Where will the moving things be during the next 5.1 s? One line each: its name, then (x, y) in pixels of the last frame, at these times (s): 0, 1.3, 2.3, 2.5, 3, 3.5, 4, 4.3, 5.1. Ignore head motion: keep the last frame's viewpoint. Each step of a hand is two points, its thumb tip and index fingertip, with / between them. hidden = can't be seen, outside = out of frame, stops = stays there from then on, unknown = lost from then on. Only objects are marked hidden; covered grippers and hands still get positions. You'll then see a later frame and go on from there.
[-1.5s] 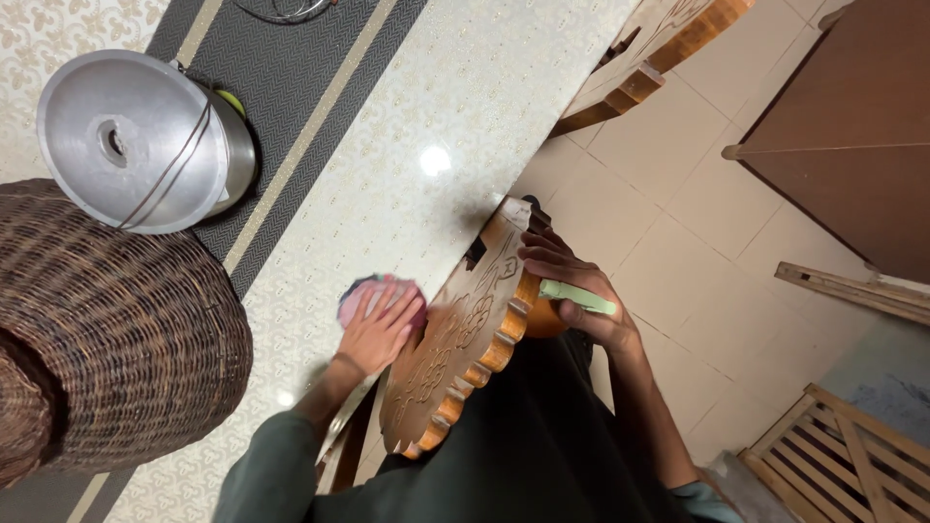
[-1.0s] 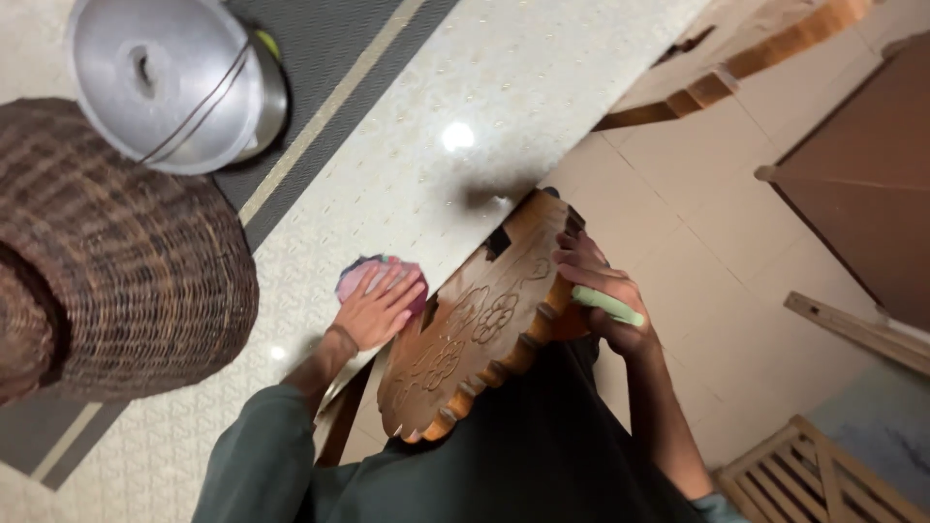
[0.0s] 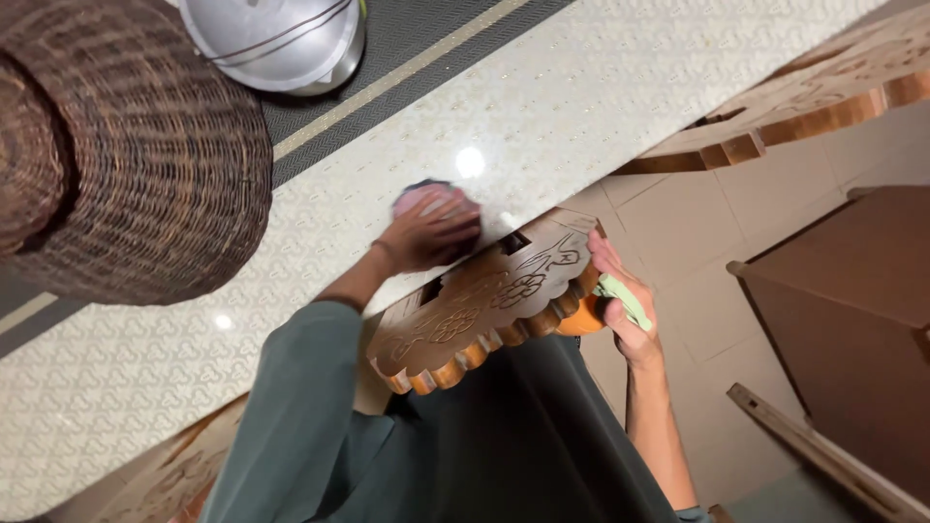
pink and maroon round cloth: (437, 218) (367, 270) (532, 170) (541, 166) (543, 156) (559, 152) (577, 144) (579, 149) (595, 142)
orange spray bottle with green trigger: (597, 308) (595, 310) (677, 291) (732, 280) outside outside outside outside outside
left hand: (455, 258)/(480, 231) (385, 306)/(408, 280) (548, 214)/(571, 187) (562, 203)/(585, 177) (575, 191)/(582, 144) (597, 171)/(590, 127) (619, 127)/(577, 107) (615, 125)/(577, 105) (636, 127)/(597, 104)
right hand: (610, 308)/(592, 256) (604, 309)/(587, 266) (702, 286)/(703, 246) (775, 270)/(757, 235) outside outside outside outside outside

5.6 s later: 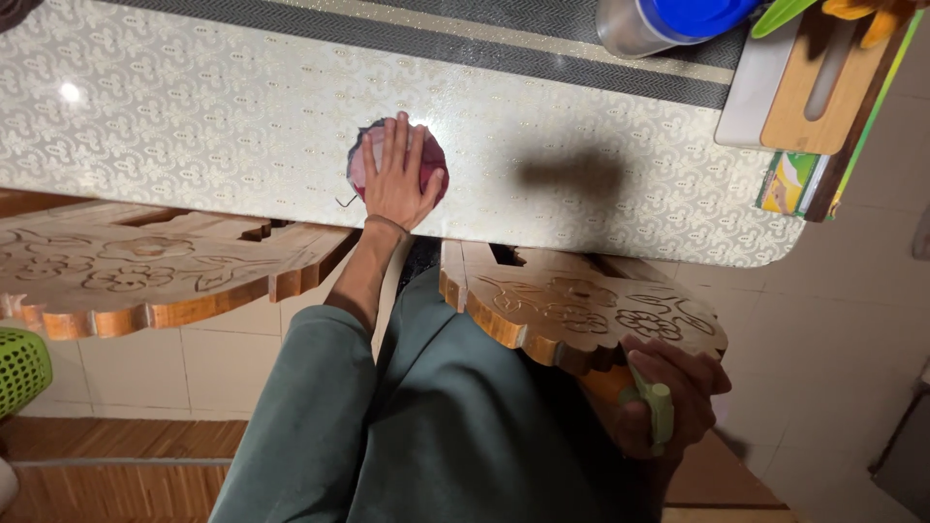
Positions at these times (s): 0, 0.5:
pink and maroon round cloth: (397, 163) (388, 106)
left hand: (440, 171)/(418, 124) (432, 95)/(385, 62)

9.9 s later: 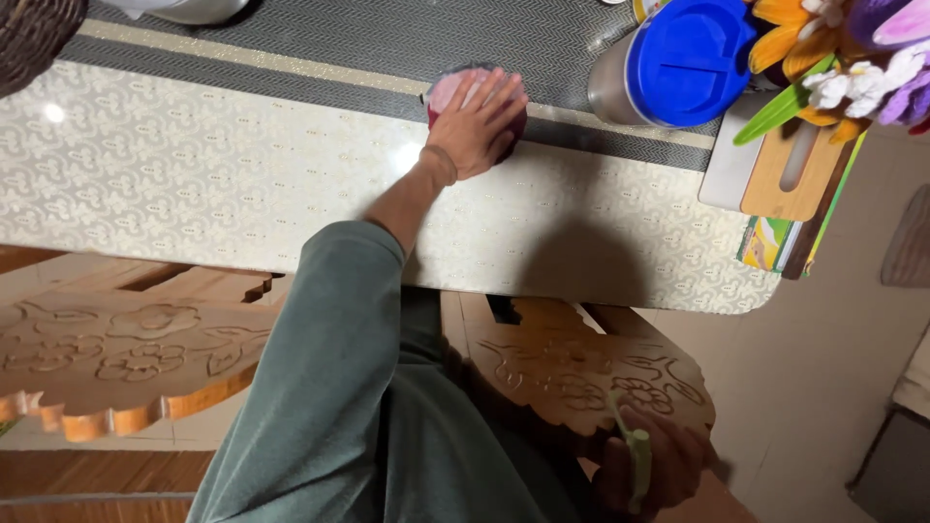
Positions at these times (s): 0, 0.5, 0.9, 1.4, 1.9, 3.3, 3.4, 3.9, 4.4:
pink and maroon round cloth: (475, 108) (456, 153) (440, 182) (428, 219) (413, 264) (384, 255) (399, 261) (402, 242) (398, 244)
orange spray bottle with green trigger: hidden hidden (600, 455) (587, 453) (580, 465) (610, 476) (610, 476) (610, 456) (582, 452)
left hand: (512, 136)/(525, 93) (493, 175)/(504, 134) (477, 199)/(485, 161) (467, 231)/(474, 196) (450, 281)/(460, 255) (402, 268)/(392, 220) (422, 277)/(413, 225) (435, 239)/(397, 194) (443, 240)/(410, 197)

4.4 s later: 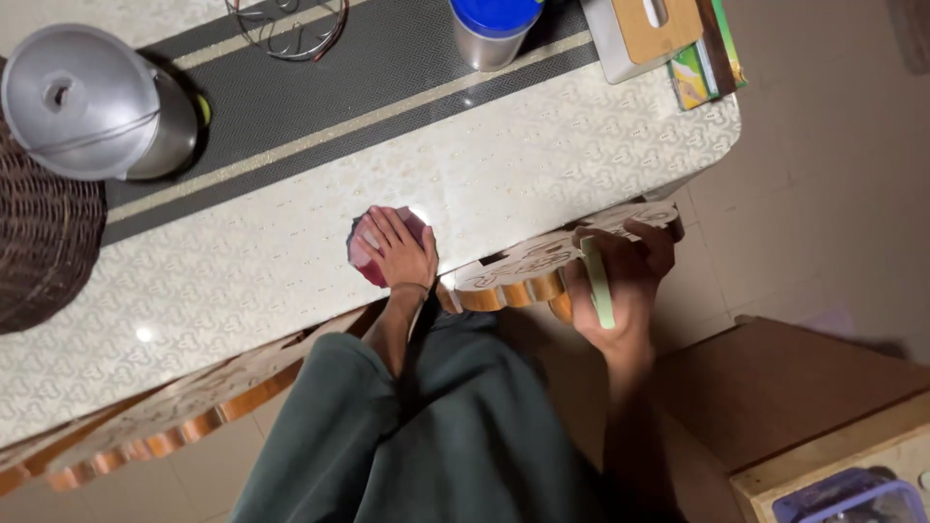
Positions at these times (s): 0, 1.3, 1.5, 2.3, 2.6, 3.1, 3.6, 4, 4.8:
pink and maroon round cloth: (389, 244) (390, 190) (390, 190) (390, 190) (400, 185) (407, 175) (415, 138) (432, 92) (436, 150)
orange spray bottle with green trigger: (584, 292) (560, 271) (565, 271) (576, 277) (576, 276) (580, 272) (579, 268) (577, 257) (584, 266)
round wire trivet: (288, 15) outside outside (295, 52) stops
left hand: (428, 226)/(384, 206) (312, 78)/(302, 42) (311, 87)/(304, 57) (323, 152)/(312, 113) (426, 214)/(417, 165) (435, 190)/(426, 148) (442, 146)/(431, 118) (460, 104)/(454, 73) (459, 172)/(463, 134)
right hand: (577, 261)/(579, 243) (543, 248)/(556, 241) (548, 249)/(561, 244) (558, 254)/(572, 242) (558, 249)/(575, 239) (566, 242)/(578, 236) (557, 234)/(574, 237) (554, 231)/(569, 228) (568, 237)/(577, 230)

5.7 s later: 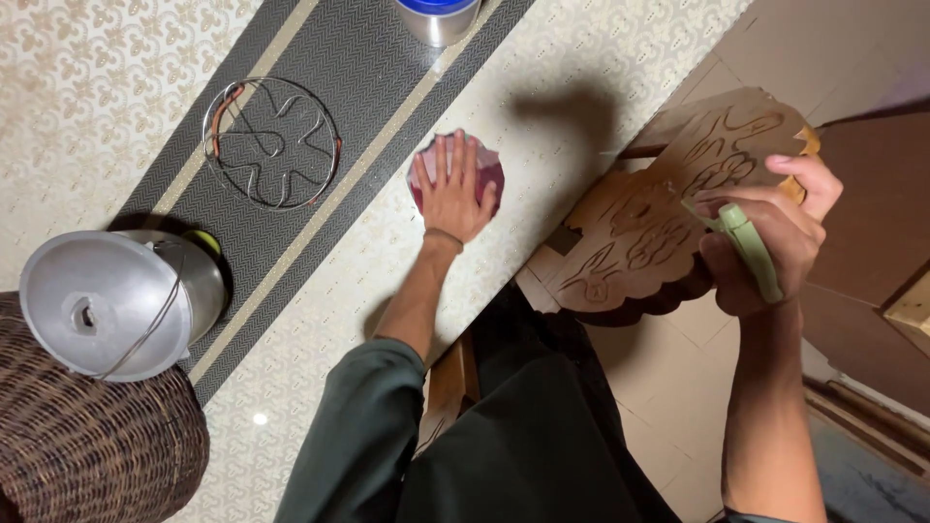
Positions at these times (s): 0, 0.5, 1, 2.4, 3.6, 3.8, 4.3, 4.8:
pink and maroon round cloth: (456, 177) (442, 99) (440, 120) (434, 308) (507, 186) (510, 183) stops
orange spray bottle with green trigger: (741, 251) (737, 247) (743, 247) (743, 252) (861, 148) (847, 107) (825, 67) (841, 84)
left hand: (492, 184)/(470, 137) (479, 103)/(453, 52) (473, 127)/(448, 76) (470, 320)/(459, 278) (545, 190)/(519, 150) stops
right hand: (705, 230)/(708, 216) (703, 227)/(704, 210) (710, 228)/(706, 208) (719, 234)/(718, 215) (870, 101)/(828, 103) (821, 65)/(798, 76) (752, 62)/(765, 65) (798, 30)/(794, 47)

